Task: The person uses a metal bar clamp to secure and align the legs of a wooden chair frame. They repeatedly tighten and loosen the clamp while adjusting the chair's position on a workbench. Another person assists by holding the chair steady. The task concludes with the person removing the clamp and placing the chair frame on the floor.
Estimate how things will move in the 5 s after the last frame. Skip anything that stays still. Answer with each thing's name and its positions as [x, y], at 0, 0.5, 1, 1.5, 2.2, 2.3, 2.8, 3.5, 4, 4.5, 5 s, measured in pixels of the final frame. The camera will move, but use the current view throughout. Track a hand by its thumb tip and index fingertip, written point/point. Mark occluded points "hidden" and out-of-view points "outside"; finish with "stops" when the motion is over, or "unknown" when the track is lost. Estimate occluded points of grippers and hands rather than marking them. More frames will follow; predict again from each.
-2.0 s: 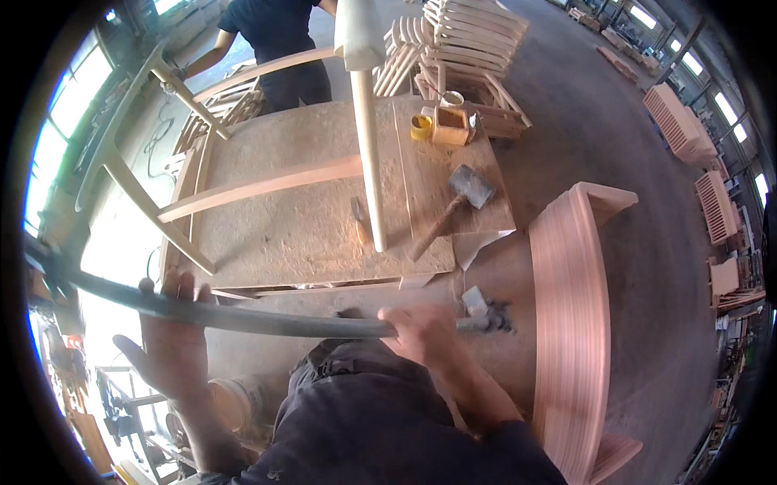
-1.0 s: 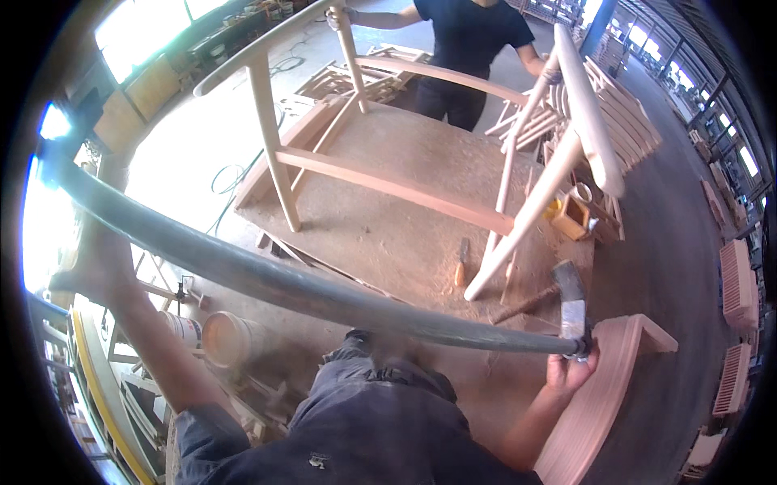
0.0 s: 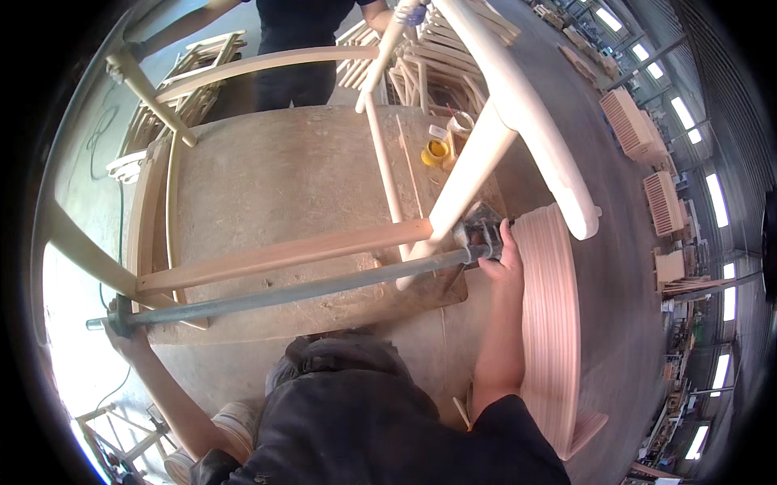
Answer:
metal bar clamp: [303, 291] [313, 283] [307, 281] [316, 279] [328, 280] [280, 290] [289, 288] [293, 285] [297, 283] [306, 284] [290, 300]
wooden chair frame: [291, 253] [291, 253] [291, 253] [291, 253] [291, 253] [291, 253] [282, 260] [278, 260] [280, 261] [297, 256] [276, 266]
left hand: [106, 319]/[113, 301] [103, 335]/[112, 305] [113, 313]/[122, 299] [115, 306]/[123, 294] [341, 283]/[303, 229] [370, 273]/[355, 214] [381, 256]/[380, 238] [375, 259]/[374, 239] [379, 257]/[378, 237] [389, 245]/[386, 234] [407, 246]/[403, 241]
right hand: [506, 221]/[494, 218] [487, 221]/[482, 216] [488, 221]/[487, 210] [509, 226]/[503, 221] [485, 183]/[478, 188] [494, 182]/[483, 177] [482, 224]/[478, 219] [487, 242]/[497, 226] [500, 220]/[489, 214] [487, 186]/[486, 198] [490, 203]/[492, 193]

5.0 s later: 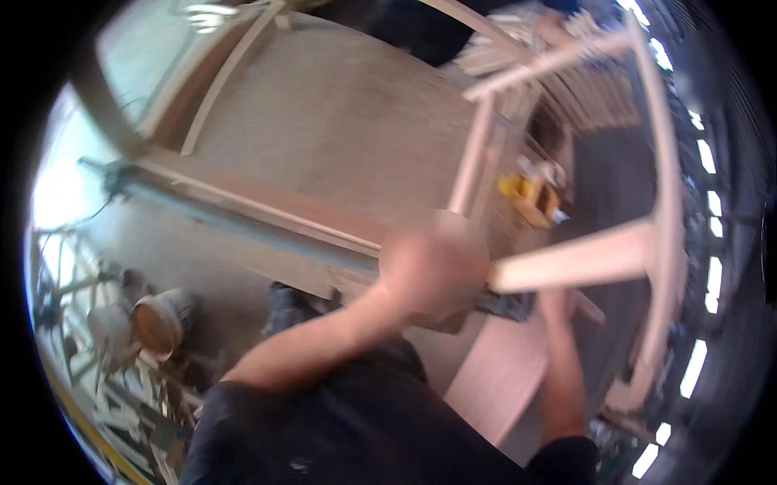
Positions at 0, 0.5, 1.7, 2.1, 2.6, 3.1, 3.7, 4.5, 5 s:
metal bar clamp: [297, 245] [288, 201] [346, 253] [343, 254] [329, 247] [318, 244] [333, 253] [354, 258] [289, 220]
wooden chair frame: [310, 215] [273, 176] [344, 216] [346, 221] [339, 219] [329, 216] [347, 225] [338, 210] [307, 193]
left hand: [456, 278]/[455, 270] [479, 304]/[477, 259] [425, 273]/[438, 254] [437, 275]/[443, 256] [446, 276]/[450, 262] [455, 278]/[460, 267] [441, 276]/[445, 261] [431, 267]/[443, 250] [449, 273]/[456, 257]
right hand: [538, 271]/[545, 263] [551, 266]/[552, 261] [541, 302]/[552, 293] [555, 305]/[544, 292] [559, 291]/[547, 289] [549, 275]/[552, 278] [544, 286]/[529, 289] [573, 290]/[553, 287] [561, 263]/[549, 285]

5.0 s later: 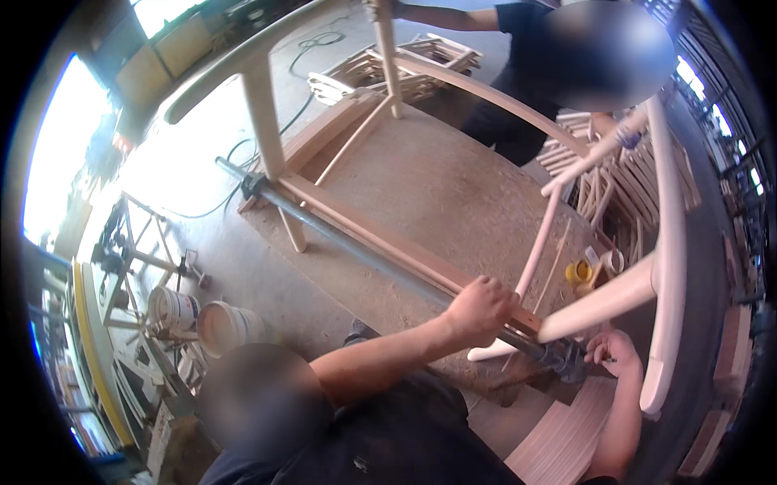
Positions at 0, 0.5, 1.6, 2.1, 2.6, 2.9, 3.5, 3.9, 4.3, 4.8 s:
metal bar clamp: [376, 262] [378, 261] [438, 297] [442, 331] [232, 351] [183, 435] outside hidden hidden hidden
wooden chair frame: [395, 245] [392, 239] [404, 247] [404, 247] [404, 247] [404, 247] [404, 247] [404, 247] [407, 259] [402, 255]
left hand: [497, 321]/[504, 307] [504, 327]/[513, 306] [411, 257]/[425, 265] [388, 285]/[393, 292] [237, 368]/[255, 381] [172, 443]/[193, 452] outside [148, 409]/[147, 405] [169, 104]/[195, 90] [275, 56]/[287, 65]
right hand: [604, 327]/[594, 349] [593, 341]/[591, 359] [590, 382]/[595, 364] [567, 365]/[567, 358] [453, 386]/[461, 386] [341, 366]/[343, 367] [331, 404]/[332, 394] [422, 376]/[427, 374] [566, 335]/[588, 328] [578, 317]/[586, 314]

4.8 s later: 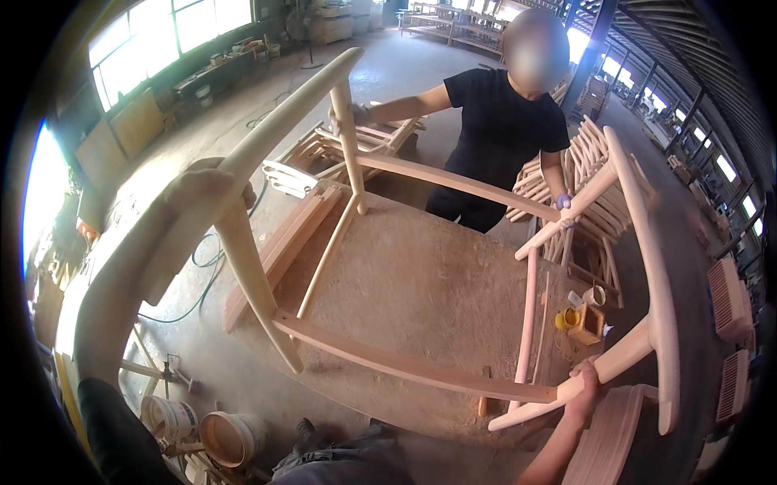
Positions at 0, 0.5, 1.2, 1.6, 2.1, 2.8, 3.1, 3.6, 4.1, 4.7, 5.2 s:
wooden chair frame: [413, 367] [192, 416] [113, 270] [122, 251] [122, 210] [130, 168] [132, 165] [148, 156] [157, 167] stops
right hand: [589, 368]/[595, 362] [566, 475]/[580, 452] [155, 157]/[170, 143] [159, 175]/[164, 175] [167, 153]/[170, 163] [159, 116]/[165, 121] [162, 118]/[166, 119] [171, 115]/[174, 117] [176, 130]/[180, 134] [173, 166]/[175, 167] [155, 225]/[156, 226]

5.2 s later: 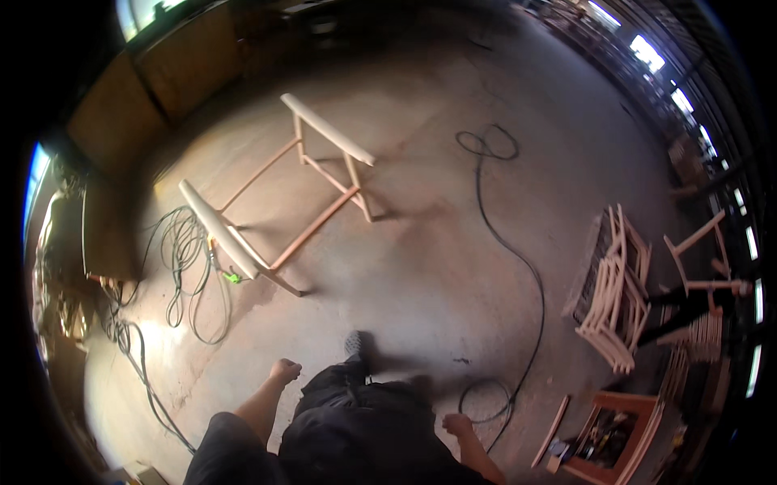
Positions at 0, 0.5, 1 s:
left hand: [302, 367]/[301, 373] [419, 403]/[407, 402] [502, 425]/[497, 422]
right hand: [446, 426]/[447, 425] [464, 471]/[461, 470] outside

